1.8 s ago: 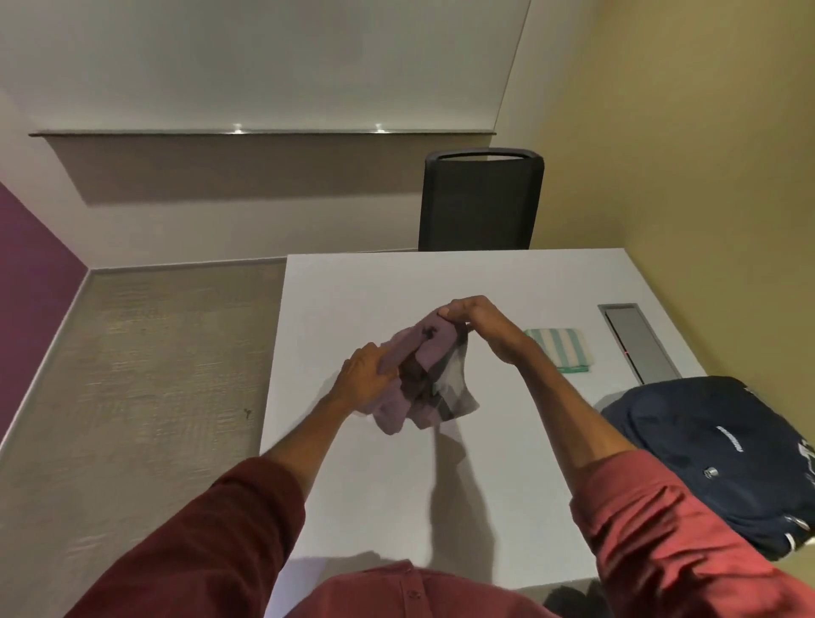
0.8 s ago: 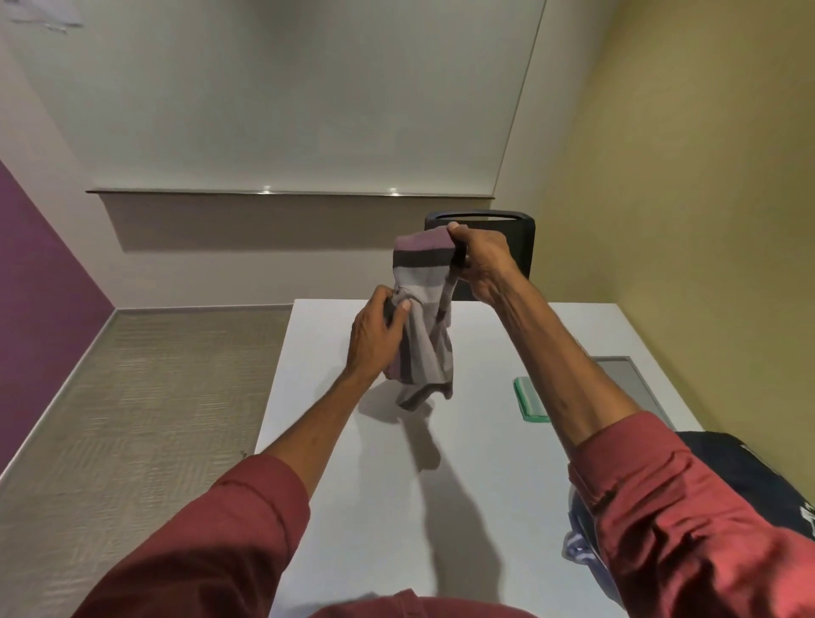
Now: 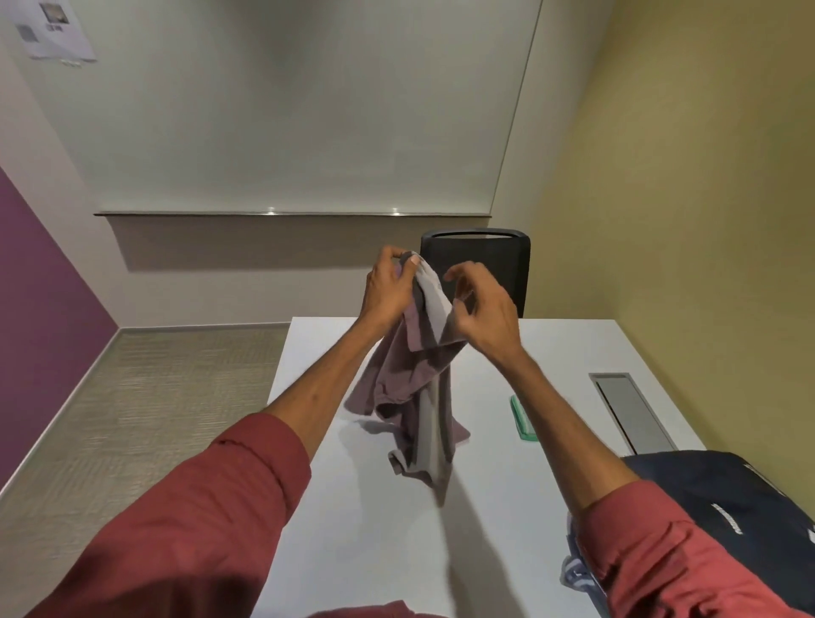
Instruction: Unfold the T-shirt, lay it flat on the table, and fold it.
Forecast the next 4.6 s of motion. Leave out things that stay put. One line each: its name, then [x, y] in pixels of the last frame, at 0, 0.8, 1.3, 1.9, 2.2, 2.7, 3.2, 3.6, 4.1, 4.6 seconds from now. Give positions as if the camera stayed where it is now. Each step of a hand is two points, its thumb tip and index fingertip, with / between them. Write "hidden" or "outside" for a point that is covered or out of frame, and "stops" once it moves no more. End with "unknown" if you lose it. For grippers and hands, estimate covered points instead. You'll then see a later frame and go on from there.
purple T-shirt with grey stripes: [414, 370] [427, 375] [424, 392] [417, 387] [428, 399] [412, 372] [407, 344] [409, 328] [415, 339] [420, 340]
left hand: [412, 255]/[406, 255] [424, 313]/[397, 292] [444, 309]/[441, 300] [412, 287]/[417, 283] [434, 333]/[430, 320] [415, 257]/[423, 251] [407, 224]/[411, 216] [408, 200]/[413, 191] [339, 197]/[343, 198] [314, 242]/[320, 246]
right hand: [454, 300]/[452, 278] [451, 282]/[448, 287] [448, 309]/[454, 290] [445, 338]/[447, 343] [439, 308]/[438, 313] [421, 378]/[446, 324] [404, 387]/[424, 381] [382, 368]/[413, 354] [490, 346]/[490, 348] [530, 247]/[527, 245]

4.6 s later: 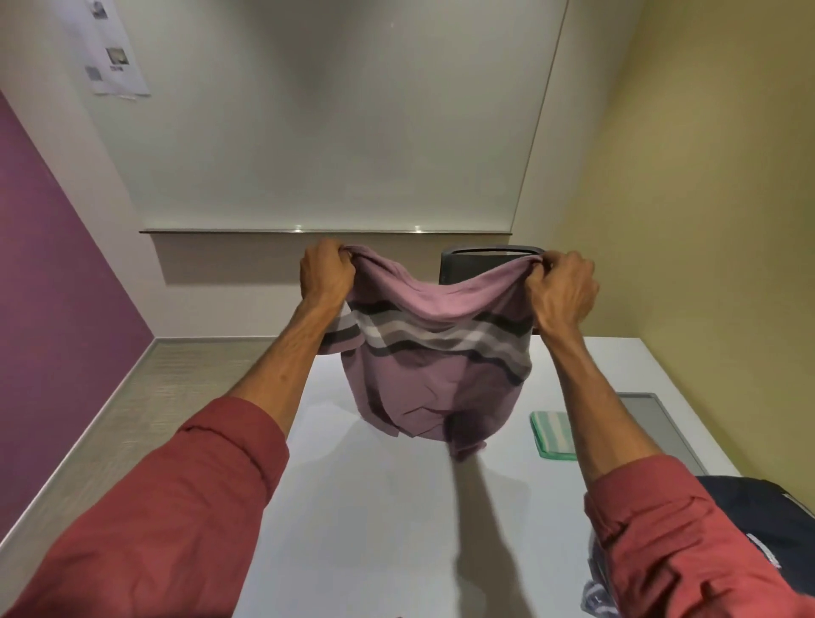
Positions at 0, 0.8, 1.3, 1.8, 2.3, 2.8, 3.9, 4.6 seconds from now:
purple T-shirt with grey stripes: [436, 350] [442, 365] [416, 451] [392, 523] [396, 550] [414, 516] [420, 465] [413, 473]
left hand: [337, 256]/[343, 259] [301, 263]/[306, 242] [234, 344]/[249, 307] [103, 383]/[141, 364] outside [186, 317]/[200, 298] [389, 408]/[369, 385] [357, 580]/[345, 523]
right hand: [545, 262]/[542, 260] [600, 247]/[588, 236] [663, 339]/[643, 317] [707, 398]/[679, 368] outside [734, 339]/[710, 331] [484, 383]/[482, 380] [463, 572]/[479, 524]

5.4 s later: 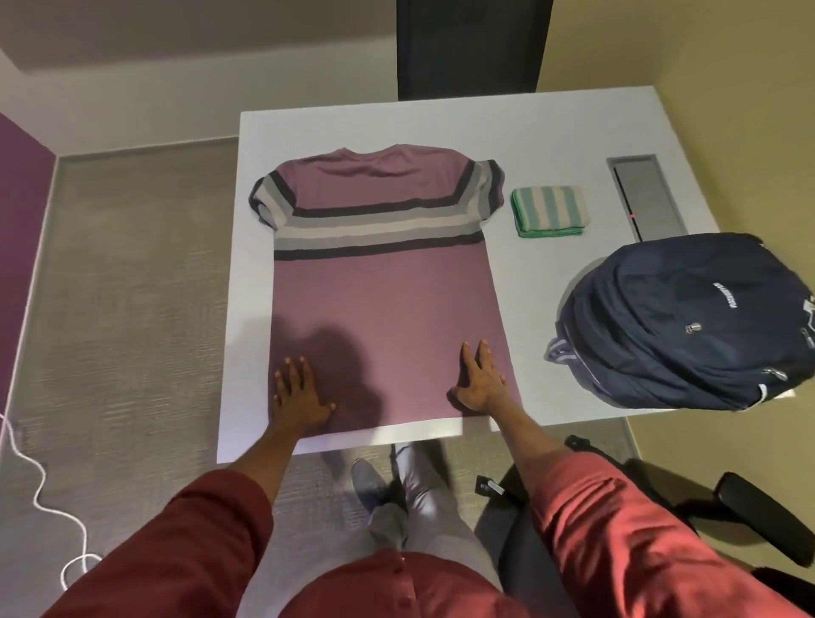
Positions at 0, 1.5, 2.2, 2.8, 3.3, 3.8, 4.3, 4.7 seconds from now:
purple T-shirt with grey stripes: [383, 274] [383, 273] [384, 267] [388, 258] [387, 259] [389, 250] [390, 250] [386, 272]
left hand: [337, 404]/[302, 360] [465, 183]/[462, 151] [466, 170]/[460, 145] [491, 182]/[494, 161] [501, 165]/[501, 164] [494, 151]/[502, 143] [495, 158]/[490, 145] [449, 229]/[436, 209]
right hand: [454, 390]/[467, 343] [504, 164]/[500, 149] [501, 155]/[500, 150] [525, 148]/[522, 165] [492, 206]/[509, 201] [483, 190]/[496, 196] [506, 211]/[504, 207] [482, 269]/[490, 244]

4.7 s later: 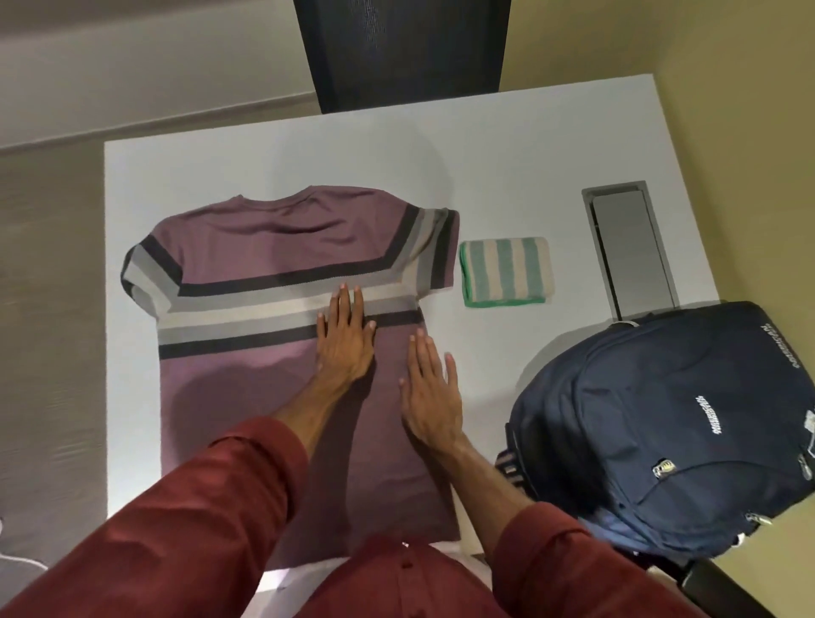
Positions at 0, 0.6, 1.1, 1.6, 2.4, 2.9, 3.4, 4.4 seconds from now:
purple T-shirt with grey stripes: [295, 357] [295, 357] [295, 357] [295, 357] [304, 366] [295, 367] [256, 366] [252, 370]
left hand: [369, 319]/[354, 288] [247, 413]/[229, 374] [125, 464]/[109, 413] [111, 424]/[99, 373] [116, 270]/[129, 237] [127, 268]/[131, 241] [61, 265]/[70, 262] [126, 307]/[139, 272]
right hand: [408, 374]/[420, 337] [302, 421]/[320, 378] [184, 493]/[207, 442] [141, 473]/[158, 422] [112, 326]/[119, 318] [131, 296]/[146, 292] [81, 347]/[93, 341] [135, 389]/[160, 352]

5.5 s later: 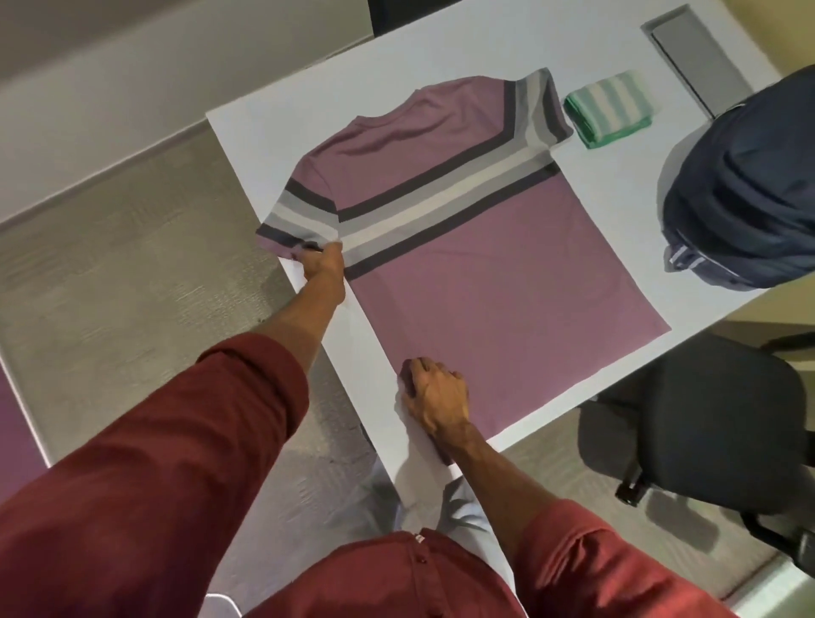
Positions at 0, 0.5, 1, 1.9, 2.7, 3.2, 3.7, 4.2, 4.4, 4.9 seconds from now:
purple T-shirt with grey stripes: [465, 255] [465, 255] [481, 244] [512, 231] [502, 228] [501, 222] [496, 221] [496, 219] [497, 220] [499, 225]
right hand: [406, 382]/[408, 371] [413, 398]/[425, 373] [452, 372]/[452, 345] [514, 350]/[530, 343] [445, 228]/[448, 230] [408, 162]/[408, 157] [417, 131]/[420, 130] [451, 107]/[456, 113] [436, 128]/[448, 153] [462, 118]/[472, 124]

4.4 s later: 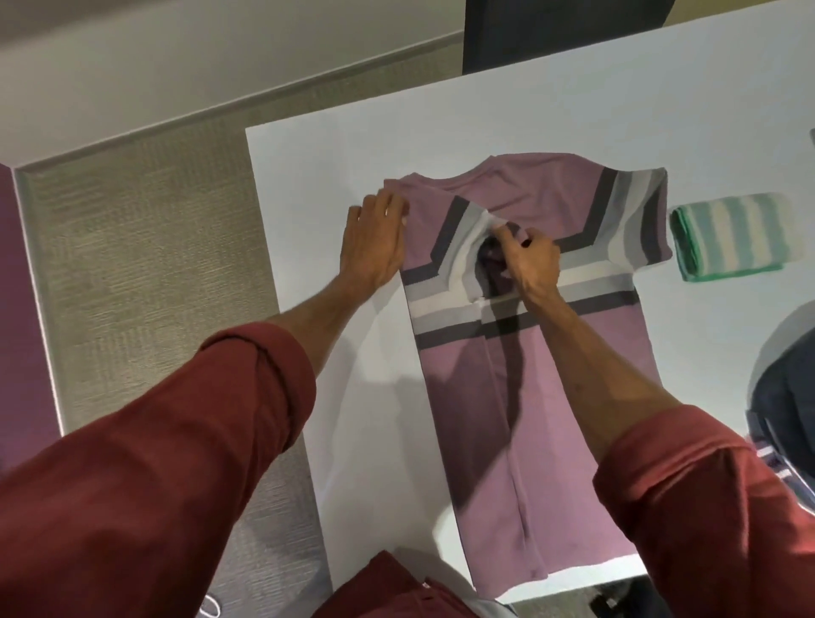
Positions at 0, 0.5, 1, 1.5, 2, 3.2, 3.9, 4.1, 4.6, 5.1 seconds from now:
purple T-shirt with grey stripes: [540, 350] [542, 350] [537, 352] [540, 358] [540, 358] [550, 388] [548, 383] [549, 386] [538, 365] [538, 365]
left hand: [407, 216]/[403, 204] [418, 241]/[402, 198] [407, 235]/[394, 195] [416, 254]/[409, 212] [453, 382]/[450, 339] outside/[483, 567] outside/[491, 577] outside/[504, 585] [582, 530]/[578, 470] [636, 372]/[672, 317]
right hand: [498, 223]/[506, 248] [534, 218]/[545, 223] [519, 266]/[533, 246] [437, 411]/[451, 374] [453, 438]/[462, 396] [538, 602]/[542, 594] outside/[580, 608] outside/[593, 607] [651, 530]/[679, 470] [710, 435]/[705, 384]

